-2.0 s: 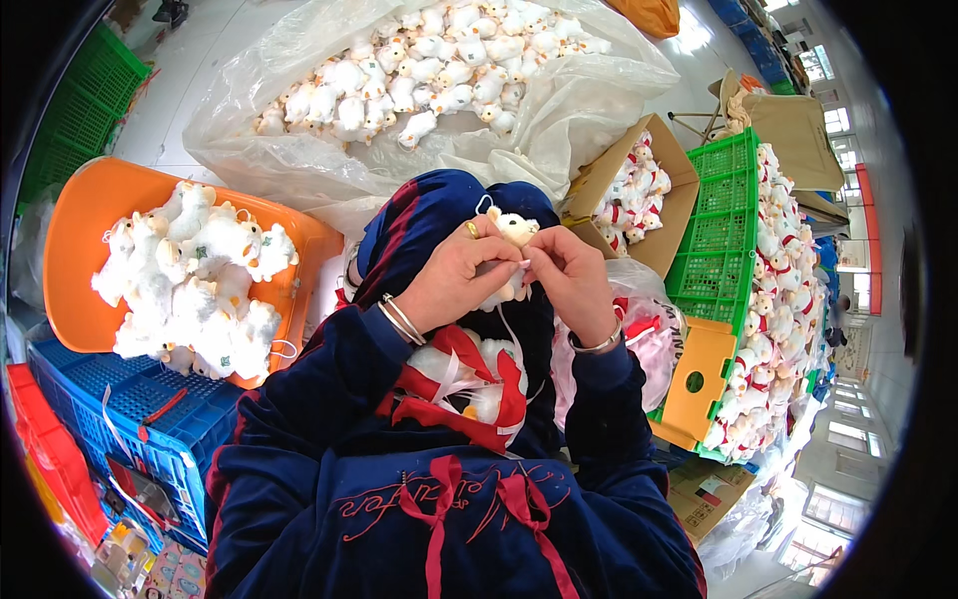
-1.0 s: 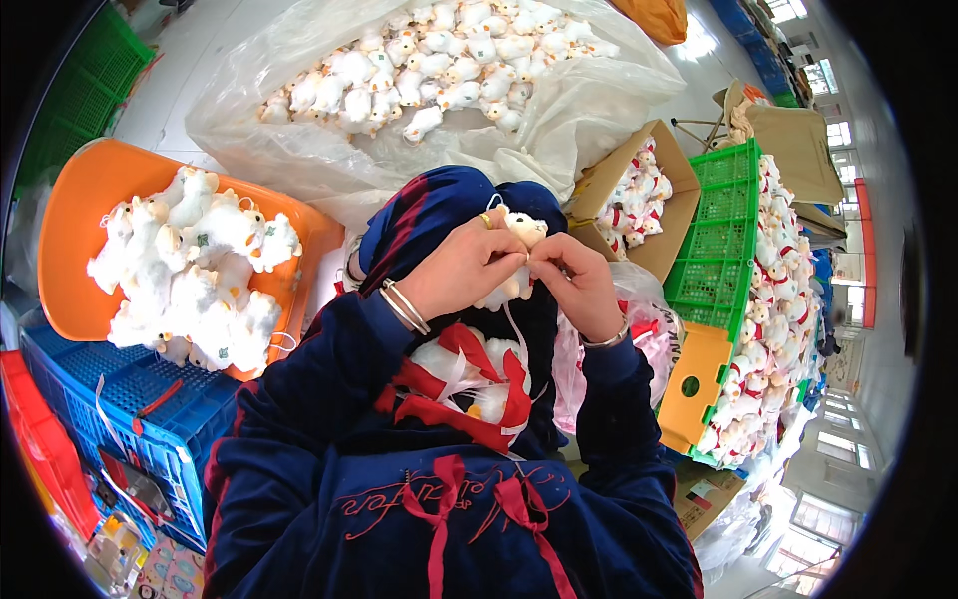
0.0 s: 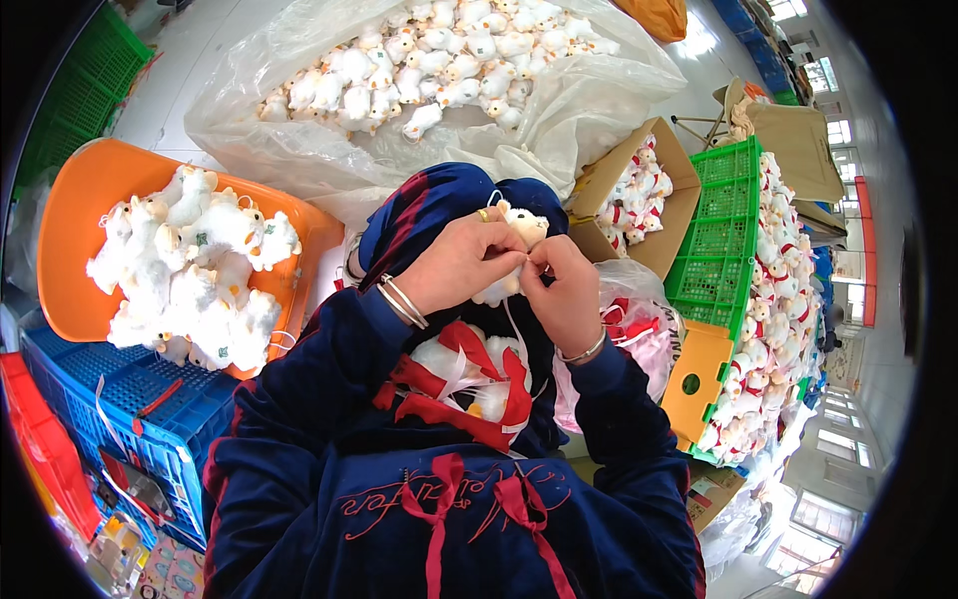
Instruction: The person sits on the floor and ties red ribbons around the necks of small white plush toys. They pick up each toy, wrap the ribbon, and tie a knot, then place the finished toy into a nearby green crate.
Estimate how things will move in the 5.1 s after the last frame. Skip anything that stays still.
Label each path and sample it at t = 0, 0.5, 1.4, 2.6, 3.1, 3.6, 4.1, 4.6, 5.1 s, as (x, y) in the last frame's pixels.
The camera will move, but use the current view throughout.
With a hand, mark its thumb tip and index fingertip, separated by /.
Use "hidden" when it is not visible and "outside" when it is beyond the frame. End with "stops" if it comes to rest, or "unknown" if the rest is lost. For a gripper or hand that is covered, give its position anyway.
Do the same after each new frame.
red cape with pink ribbon ties: (525, 258) (522, 260) (521, 260) (516, 261) (514, 262) (513, 261) (517, 255) (517, 259) (501, 258)
left hand: (515, 259)/(515, 258) (512, 258)/(512, 252) (508, 261)/(503, 259) (506, 260)/(506, 253) (506, 257)/(501, 251) (505, 257)/(505, 250) (496, 248)/(494, 245) (497, 247)/(481, 248) (488, 250)/(483, 252)
right hand: (527, 265)/(536, 262) (522, 266)/(531, 263) (521, 268)/(530, 258) (518, 266)/(529, 266) (518, 266)/(525, 258) (516, 266)/(523, 261) (525, 267)/(532, 257) (540, 265)/(540, 254) (517, 261)/(515, 258)

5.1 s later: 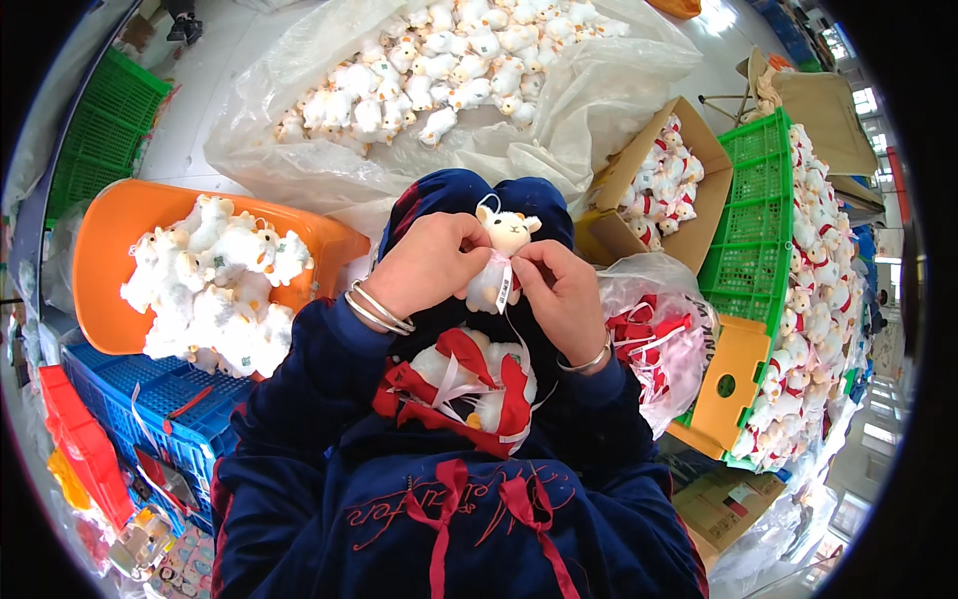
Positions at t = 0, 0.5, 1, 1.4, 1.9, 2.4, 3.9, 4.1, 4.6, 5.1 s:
red cape with pink ribbon ties: (501, 262) (515, 269) (517, 274) (504, 268) (501, 267) (504, 264) (493, 269) (498, 264) stops
left hand: (486, 255)/(483, 257) (506, 265)/(488, 259) (516, 278)/(497, 269) (471, 256)/(491, 269) (487, 254)/(482, 266) (494, 258)/(482, 259) (472, 254)/(468, 271) (477, 255)/(466, 261) (480, 250)/(469, 250) (476, 265)/(467, 267)
right hand: (517, 264)/(517, 261) (526, 264)/(520, 270) (535, 261)/(539, 268) (526, 255)/(524, 265) (525, 260)/(521, 270) (514, 261)/(514, 271) (525, 256)/(511, 274) (527, 256)/(515, 268) (492, 261)/(511, 253) (508, 263)/(512, 255)

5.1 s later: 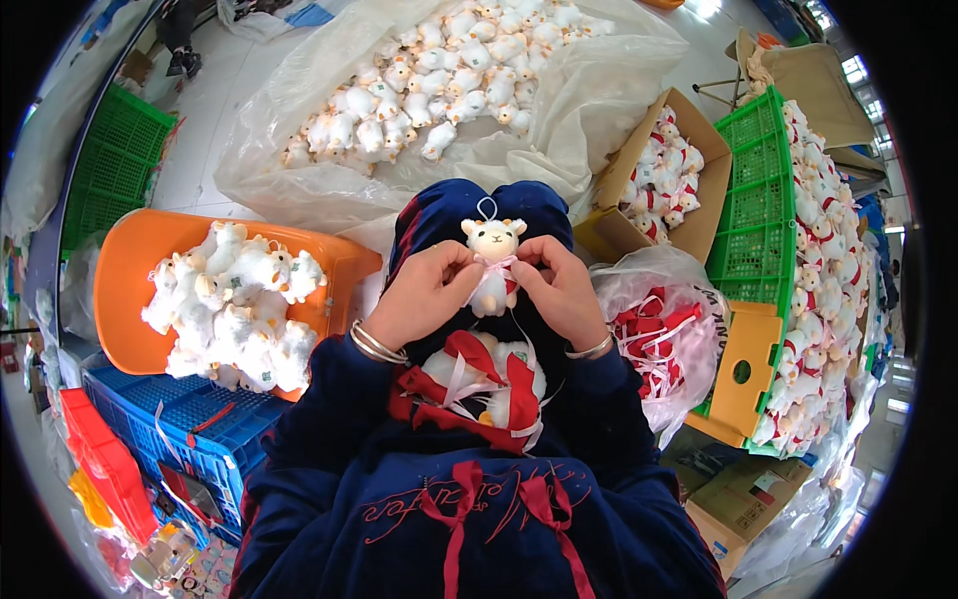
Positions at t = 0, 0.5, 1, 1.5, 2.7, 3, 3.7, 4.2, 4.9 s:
white plush goat toy: (493, 265) (499, 261) (509, 259) (725, 197) hidden hidden hidden hidden hidden
white plush goat toy: (445, 367) (445, 367) (445, 367) (445, 367) (445, 367) (445, 367) (445, 367) (445, 367) (454, 346)
red cape with pink ribbon ties: (472, 352) (472, 352) (472, 352) (472, 352) (462, 321) (501, 295) (495, 298) (519, 277) (457, 246)
left hand: (480, 270)/(471, 273) (488, 280)/(477, 282) (498, 296)/(486, 286) (470, 286)/(473, 276) (439, 316)/(440, 308) (468, 297)/(473, 289) (458, 267)/(461, 271) (492, 300)/(497, 286) (442, 245)/(447, 244)
right hand: (510, 266)/(514, 258) (512, 256)/(515, 259) (495, 278)/(506, 250) (689, 246)/(711, 223) (539, 351)/(536, 338) (518, 318)/(519, 289) (530, 284)/(515, 303) (536, 268)/(515, 293) (463, 368)/(448, 328)

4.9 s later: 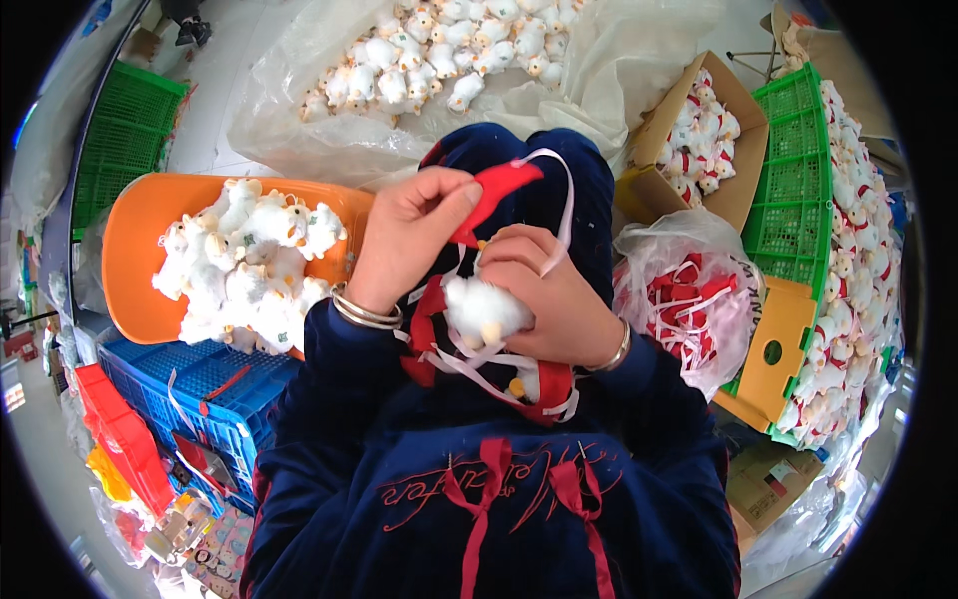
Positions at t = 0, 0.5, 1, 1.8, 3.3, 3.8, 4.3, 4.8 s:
white plush goat toy: (485, 304) (564, 236) (538, 226) (524, 247) (523, 227) (529, 229) (525, 218) (533, 222)
red cape with pink ribbon ties: (493, 192) (529, 186) (557, 172) (547, 202) (480, 222) (491, 226) (561, 219) (569, 238)
left hand: (474, 192)/(479, 192) (502, 205)/(508, 202) (542, 265)/(542, 211) (519, 276)/(518, 226) (513, 239)/(503, 219) (516, 243)/(498, 221) (514, 230)/(498, 227) (524, 232)/(505, 223)
right hand: (494, 328)/(479, 284) (628, 227)/(585, 187) (590, 235)/(564, 203) (565, 257)/(576, 243) (560, 219)/(559, 215) (561, 232)/(567, 229) (558, 226)/(560, 219) (552, 234)/(561, 229)

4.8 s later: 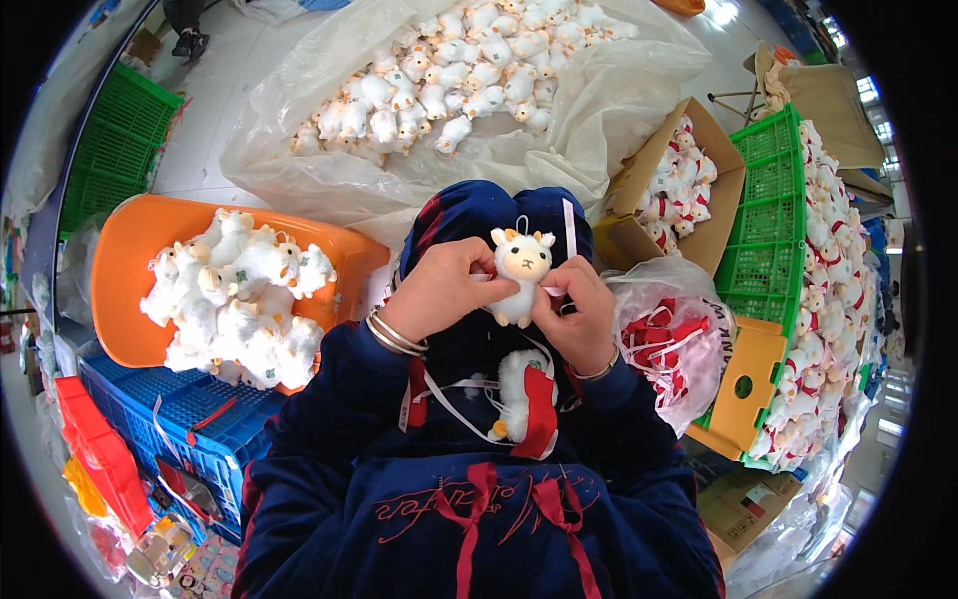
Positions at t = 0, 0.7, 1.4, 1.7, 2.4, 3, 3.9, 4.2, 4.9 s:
red cape with pink ribbon ties: (551, 291) (537, 270) (506, 260) (531, 256) (480, 251) (497, 250) (520, 248) stops
left hand: (509, 285)/(491, 275) (503, 271)/(489, 267) (521, 269)/(523, 257) (513, 248)/(512, 244) (484, 224)/(492, 220) (527, 213)/(537, 196) (518, 252)/(503, 246) (516, 249)/(516, 237) (515, 245)/(519, 237)
right hand: (536, 288)/(545, 284) (530, 275)/(533, 270) (496, 242)/(493, 237) (544, 207)/(545, 189) (510, 271)/(508, 263) (505, 268)/(500, 257) (538, 246)/(534, 232) (549, 250)/(547, 230) (530, 263)/(528, 259)

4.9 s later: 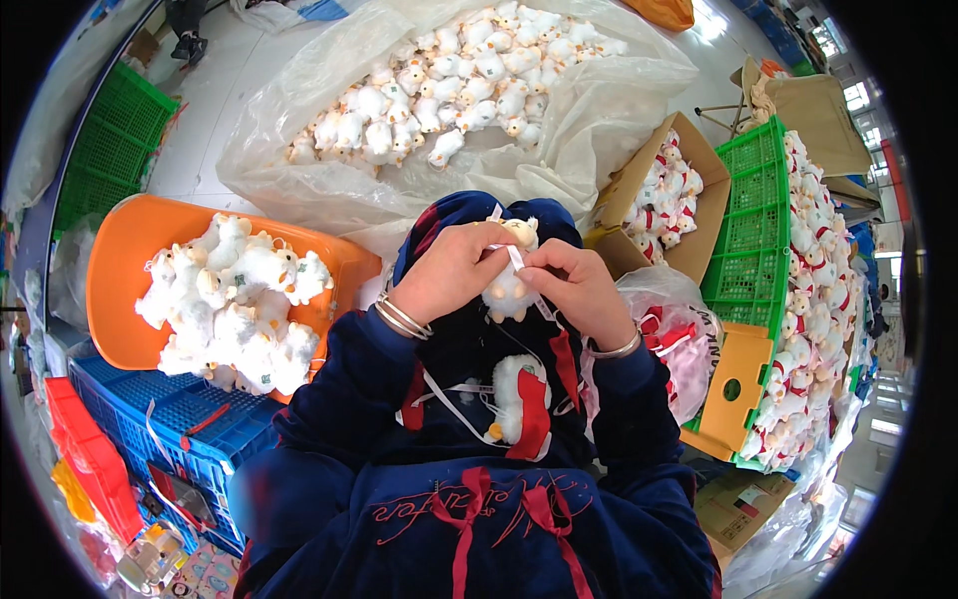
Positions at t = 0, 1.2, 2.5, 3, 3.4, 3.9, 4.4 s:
left hand: (509, 253)/(512, 246) (506, 277)/(506, 266) (507, 254)/(505, 253) (507, 265)/(503, 261) (506, 268)/(502, 261) (511, 261)/(505, 260) (509, 254)/(502, 257)
right hand: (524, 271)/(521, 267) (532, 266)/(543, 260) (520, 259)/(526, 253) (521, 262)/(523, 256) (529, 260)/(534, 252) (525, 264)/(533, 259) (525, 268)/(521, 276)

